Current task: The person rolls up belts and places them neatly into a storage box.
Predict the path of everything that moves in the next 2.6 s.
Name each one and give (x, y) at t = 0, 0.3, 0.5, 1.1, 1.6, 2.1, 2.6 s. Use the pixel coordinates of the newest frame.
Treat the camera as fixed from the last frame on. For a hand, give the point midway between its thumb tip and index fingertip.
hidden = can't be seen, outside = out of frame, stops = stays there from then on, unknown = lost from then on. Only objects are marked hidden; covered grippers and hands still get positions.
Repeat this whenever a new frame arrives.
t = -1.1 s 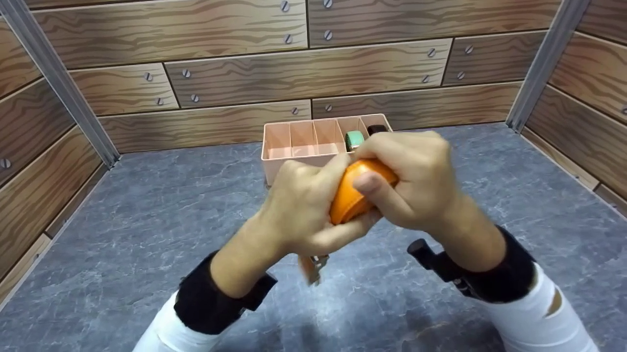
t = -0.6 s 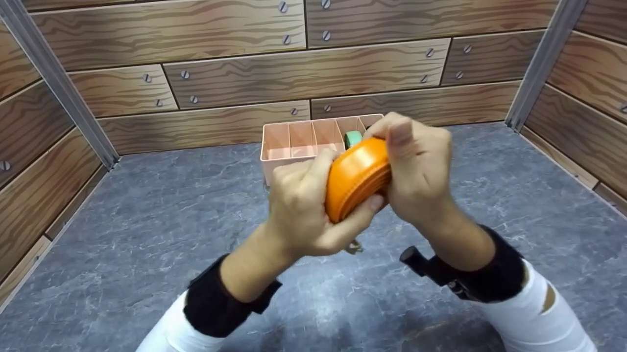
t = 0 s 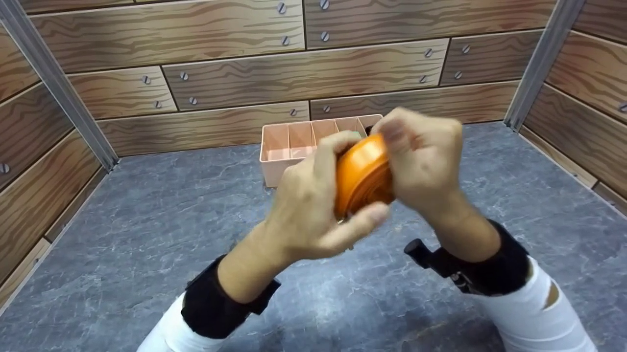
orange belt with gold buckle: (364, 176) (381, 168) (379, 170) (331, 131) (329, 120) (312, 91) (324, 124)
left hand: (383, 180) (382, 195) (388, 187) (345, 136) (335, 128) (312, 114) (286, 108)
right hand: (386, 142) (403, 119) (402, 116) (358, 125) (330, 126) (314, 91) (327, 119)

